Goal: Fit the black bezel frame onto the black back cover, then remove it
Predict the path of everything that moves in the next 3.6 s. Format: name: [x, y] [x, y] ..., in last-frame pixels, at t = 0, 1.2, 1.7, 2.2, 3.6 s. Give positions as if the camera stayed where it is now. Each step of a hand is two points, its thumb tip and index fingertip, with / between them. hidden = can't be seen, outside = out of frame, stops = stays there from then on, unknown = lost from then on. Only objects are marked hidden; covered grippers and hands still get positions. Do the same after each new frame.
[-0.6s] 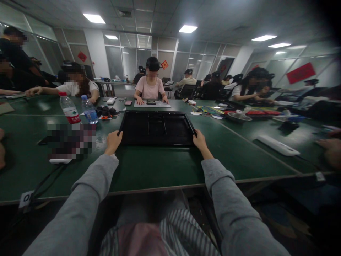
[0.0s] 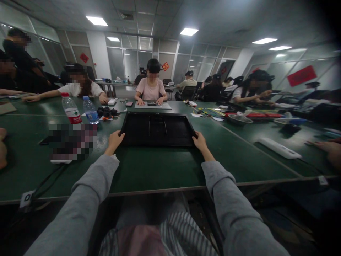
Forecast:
black bezel frame: [157, 129] hidden [209, 126] hidden [154, 131]
black back cover panel: [157, 130] hidden [209, 127] hidden [218, 130]
left hand: [123, 133]/[122, 131] [116, 131]/[115, 129] [114, 132]/[112, 130] [115, 133]/[113, 130] [119, 134]/[120, 133]

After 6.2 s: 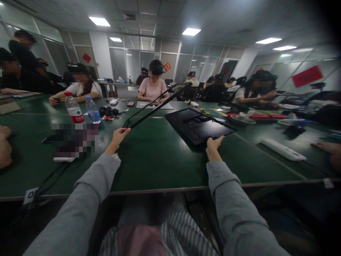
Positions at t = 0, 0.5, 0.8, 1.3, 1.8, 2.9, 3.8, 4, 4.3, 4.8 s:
black bezel frame: [157, 106] [158, 112] [160, 122] [162, 127] [161, 128] [157, 128] [168, 126] [190, 126] [214, 126] [224, 124]
black back cover panel: [198, 126] [162, 130] [162, 130] [162, 130] [161, 130] [157, 129] [168, 128] [190, 127] [214, 128] [219, 127]
left hand: [131, 128]/[128, 130] [132, 131]/[128, 130] [136, 135]/[132, 133] [141, 142]/[136, 140] [128, 133]/[126, 129] [134, 134]/[130, 126] [118, 132]/[116, 129] [118, 132]/[116, 129] [119, 131]/[119, 131] [119, 130]/[120, 132]
right hand: [210, 137]/[223, 134] [203, 126]/[201, 126] [196, 127]/[195, 127] [197, 136]/[197, 130] [196, 137]/[196, 132] [191, 136]/[191, 130] [197, 134]/[199, 129] [212, 138]/[218, 134] [228, 145]/[241, 145] [211, 130]/[217, 120]

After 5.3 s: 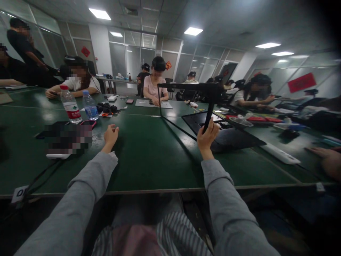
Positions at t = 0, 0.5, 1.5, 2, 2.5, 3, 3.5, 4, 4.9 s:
black bezel frame: [185, 108] [161, 117] [156, 131] [156, 131] [157, 131] [159, 126] [160, 117] [163, 119] [162, 123]
black back cover panel: [220, 130] [220, 130] [220, 130] [220, 130] [220, 130] [220, 131] [200, 124] [186, 125] [160, 126]
left hand: [117, 127]/[115, 125] [122, 127]/[121, 125] [122, 133]/[121, 132] [130, 134]/[126, 130] [137, 142]/[132, 139] [134, 137]/[130, 136] [133, 132]/[129, 131] [134, 134]/[130, 131] [134, 138]/[133, 135]
right hand: [204, 127]/[210, 117] [198, 130]/[202, 125] [192, 140]/[190, 134] [193, 137]/[193, 131] [209, 130]/[222, 121] [229, 144]/[248, 149] [210, 137]/[225, 136] unknown

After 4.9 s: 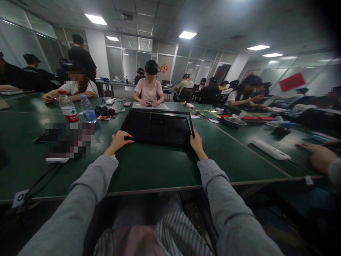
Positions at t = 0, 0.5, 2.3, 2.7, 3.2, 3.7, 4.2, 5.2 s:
black bezel frame: [159, 126] [158, 129] hidden [212, 129] [219, 124] [229, 117] [181, 110] [155, 131]
black back cover panel: [158, 129] [158, 130] hidden [212, 130] [218, 132] [227, 134] stops

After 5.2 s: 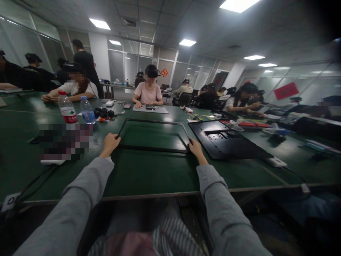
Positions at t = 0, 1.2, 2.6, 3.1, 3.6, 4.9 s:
black bezel frame: [154, 134] [155, 136] [157, 137] [158, 129] [158, 121] [160, 131]
black back cover panel: [225, 139] [225, 139] [224, 140] [221, 138] hidden [160, 132]
right hand: [190, 143]/[188, 139] [188, 143]/[188, 139] [227, 148]/[245, 148] [214, 145]/[220, 139] unknown

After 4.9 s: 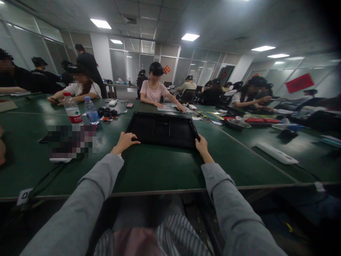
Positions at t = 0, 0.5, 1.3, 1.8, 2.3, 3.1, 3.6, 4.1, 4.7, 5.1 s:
black bezel frame: [163, 129] [159, 129] [160, 129] [159, 132] [182, 128] [226, 133] [203, 113] [180, 123] [158, 133] [158, 135]
black back cover panel: [163, 130] [159, 131] [160, 131] [159, 134] [182, 130] [225, 135] stops
left hand: [140, 141]/[137, 140] [130, 131]/[127, 128] [126, 132]/[124, 133] [123, 132]/[121, 136] [119, 132]/[118, 132] [119, 131]/[120, 135] [118, 132]/[120, 133] [126, 131]/[120, 125] [124, 136]/[124, 134] [127, 136]/[126, 135]
right hand: [196, 139]/[195, 134] [192, 138]/[193, 134] [193, 138]/[194, 134] [192, 139]/[192, 133] [205, 139]/[209, 135] [227, 143]/[237, 133] [211, 133]/[219, 125] unknown

